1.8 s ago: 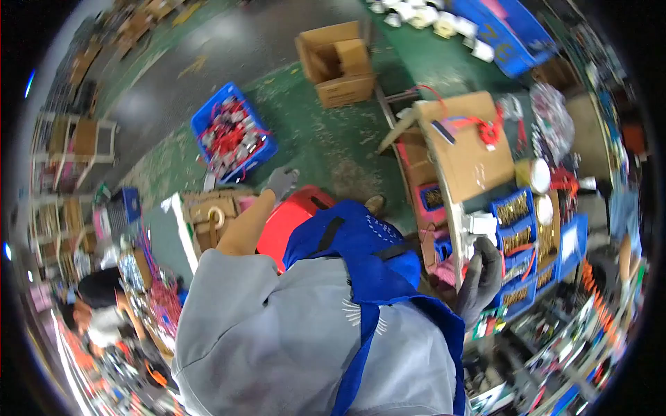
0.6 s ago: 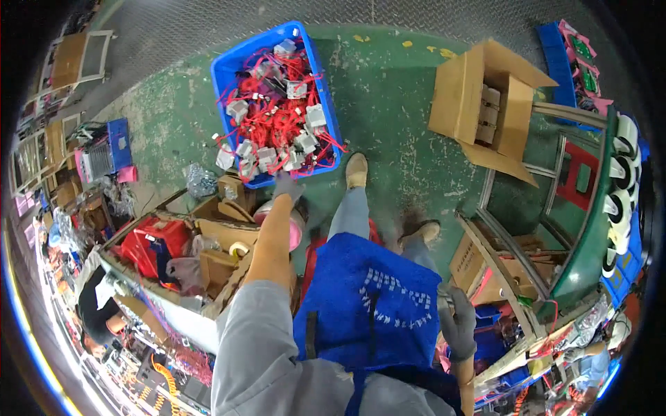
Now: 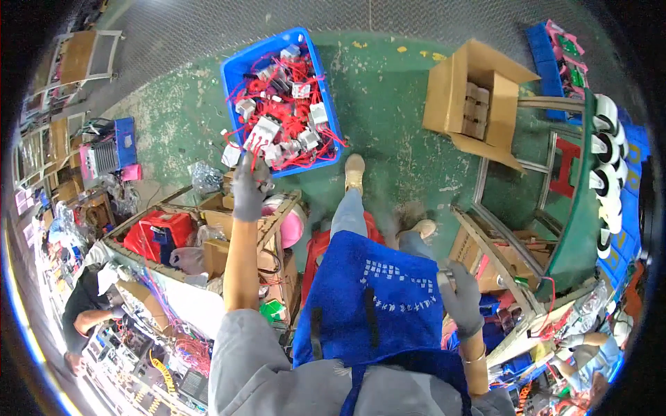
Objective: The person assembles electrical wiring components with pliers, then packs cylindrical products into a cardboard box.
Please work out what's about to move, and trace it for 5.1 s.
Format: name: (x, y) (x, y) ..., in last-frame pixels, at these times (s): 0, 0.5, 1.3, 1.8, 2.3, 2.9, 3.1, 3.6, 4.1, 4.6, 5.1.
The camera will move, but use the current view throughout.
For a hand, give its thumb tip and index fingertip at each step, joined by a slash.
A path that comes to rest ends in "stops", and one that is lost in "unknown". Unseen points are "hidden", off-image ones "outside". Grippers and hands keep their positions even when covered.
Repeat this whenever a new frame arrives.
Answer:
red-handled brush: hidden hidden hidden (554, 396) (557, 363) (546, 390) (550, 378) (544, 375) (527, 377) (552, 384) (567, 397)
red wire harness with breaker, coil and module: (262, 133) (433, 309) (635, 286) (501, 233) (517, 211) (617, 295) (601, 292) (588, 305) (583, 307) (578, 309) (579, 312)
right hand: (443, 276)/(444, 264) (368, 355)/(403, 366) unknown

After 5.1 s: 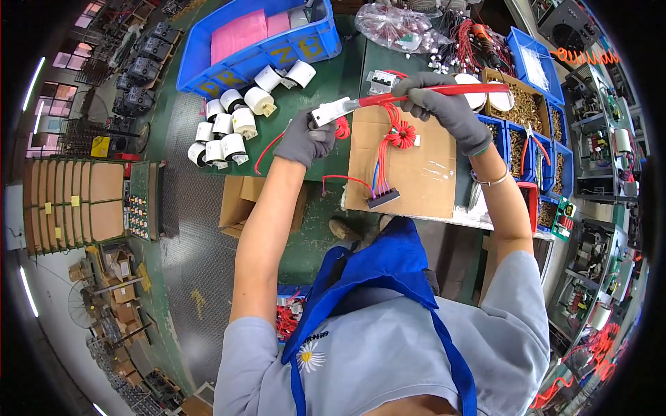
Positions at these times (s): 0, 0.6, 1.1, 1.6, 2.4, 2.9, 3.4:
red-handled brush: (421, 93) (420, 85) (411, 96) (411, 96) (402, 95) (523, 120) (576, 235)
red wire harness with breaker, coil and module: (336, 124) (333, 126) (330, 130) (328, 130) (319, 133) (277, 106) outside
left hand: (320, 107)/(327, 107) (315, 110)/(324, 110) (310, 111)/(318, 111) (303, 112)/(309, 113) (285, 122)/(301, 123) (229, 62)/(251, 67) outside
right hand: (416, 92)/(400, 93) (406, 72)/(394, 86) (399, 80)/(385, 94) (395, 81)/(385, 91) (393, 80)/(383, 91) (540, 123)/(525, 114) (593, 254)/(584, 235)

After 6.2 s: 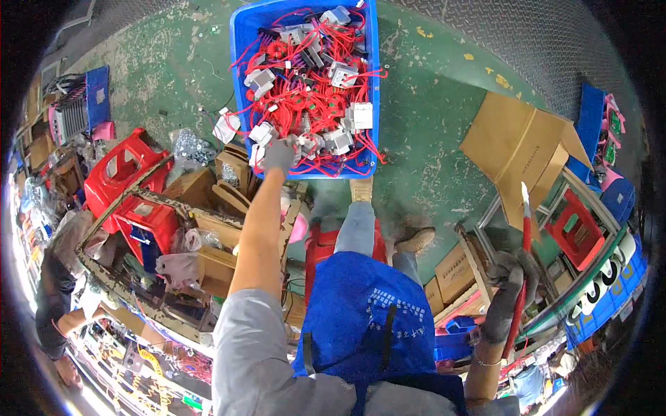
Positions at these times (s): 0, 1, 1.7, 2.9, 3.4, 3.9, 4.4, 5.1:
red-handled brush: (522, 270) (572, 404) hidden outside (484, 408) (478, 401) (483, 401) outside
red wire harness with breaker, coil and module: (268, 133) outside outside (519, 414) (521, 398) (513, 412) (513, 410) outside
right hand: (521, 272)/(522, 255) (539, 408)/(549, 402) unknown

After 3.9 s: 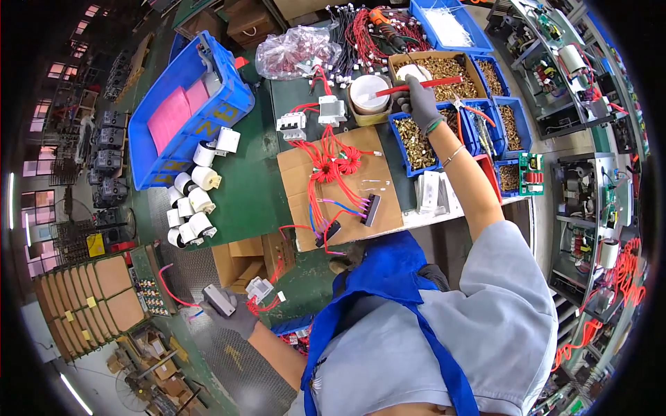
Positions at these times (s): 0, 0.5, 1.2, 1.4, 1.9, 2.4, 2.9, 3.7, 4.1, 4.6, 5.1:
red-handled brush: (414, 86) (402, 84) (249, 246) (228, 285) (229, 257) (225, 276) (239, 270) (231, 251) (244, 261) (484, 172) (551, 202)
red wire harness with breaker, coil and module: (253, 303) (254, 309) (227, 307) (227, 309) (228, 313) (230, 302) (231, 306) (231, 314) (228, 302) (200, 241) (303, 175)
left hand: (201, 305)/(213, 300) (203, 306)/(214, 298) (211, 283)/(217, 286) (220, 284)/(226, 282) (219, 287)/(224, 286) (222, 274)/(229, 272) (221, 278)/(226, 274) (221, 289)/(226, 289) (215, 288)/(220, 292) (153, 226)/(175, 213) (329, 212)/(336, 213)
right hand: (408, 78)/(395, 84) (397, 74)/(384, 82) (254, 234)/(244, 235) (223, 289)/(219, 286) (221, 259)/(221, 256) (206, 275)/(217, 276) (219, 273)/(226, 270) (214, 248)/(221, 251) (224, 261)/(231, 264) (535, 177)/(504, 171) (582, 213)/(564, 211)

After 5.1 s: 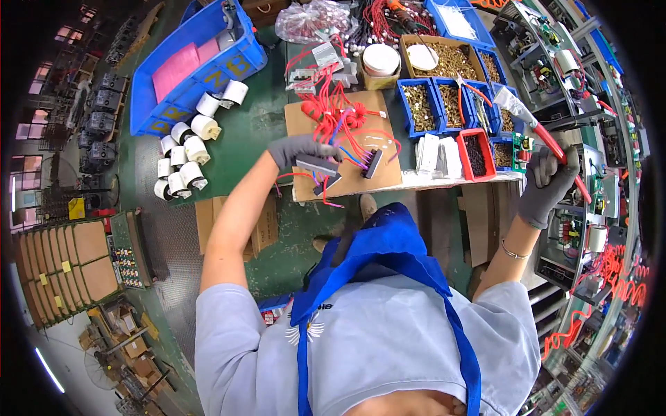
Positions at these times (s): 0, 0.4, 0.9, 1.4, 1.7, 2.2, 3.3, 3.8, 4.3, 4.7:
red-handled brush: (546, 140) (528, 115) (336, 102) (216, 293) (215, 315) (235, 294) (223, 328) (234, 342) (232, 335) (201, 345)
red wire harness with breaker, coil and module: (316, 110) (307, 132) stops
red wire harness with breaker, coil and module: hidden hidden hidden hidden hidden (270, 318) (275, 342) (281, 350) (234, 350) (216, 354)
left hand: (336, 150)/(341, 156) (340, 164)/(344, 167) (317, 182)/(321, 179) (292, 318)/(295, 316) (295, 332)/(296, 332) (268, 307)/(269, 309) (282, 348)/(289, 346) (283, 351)/(290, 349) (239, 366)/(239, 363) (224, 372)/(220, 368)
right hand: (574, 151)/(558, 147) (560, 122)/(542, 121) (359, 78)/(336, 86) (206, 296)/(206, 283) (213, 318)/(209, 308) (237, 296)/(235, 289) (225, 331)/(224, 326) (241, 347)/(237, 343) (255, 352)/(241, 342) (227, 359)/(208, 346)

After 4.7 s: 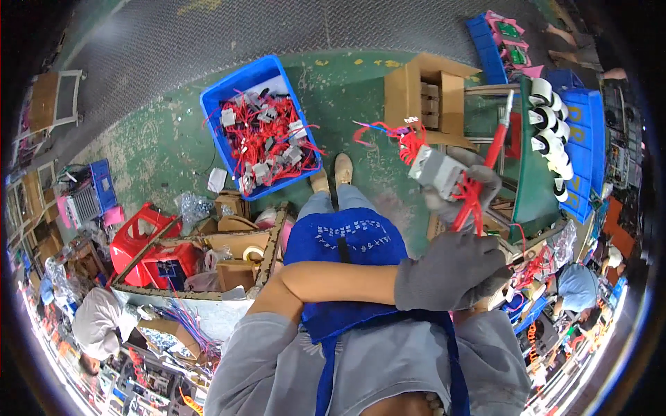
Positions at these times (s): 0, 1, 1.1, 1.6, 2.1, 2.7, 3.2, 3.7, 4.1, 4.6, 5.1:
red-handled brush: (487, 166) (592, 379) (604, 359) (631, 193) (593, 156) (552, 331) (538, 299) (531, 304) (526, 303) (556, 300) (564, 312)
red wire harness with breaker, coil and module: (416, 151) (552, 309) (560, 316) (587, 260) (579, 177) (502, 153) (541, 240) (547, 256) (544, 259) (550, 271) (552, 289)
left hand: (491, 280)/(495, 267) (511, 224)/(516, 213) (503, 266)/(508, 251) (575, 324)/(565, 314) (622, 144)/(607, 145) (508, 133)/(504, 139) (569, 233)/(565, 235) (573, 252)/(564, 260) (571, 255)/(563, 261) (566, 254)/(563, 264) (568, 273)/(564, 283)

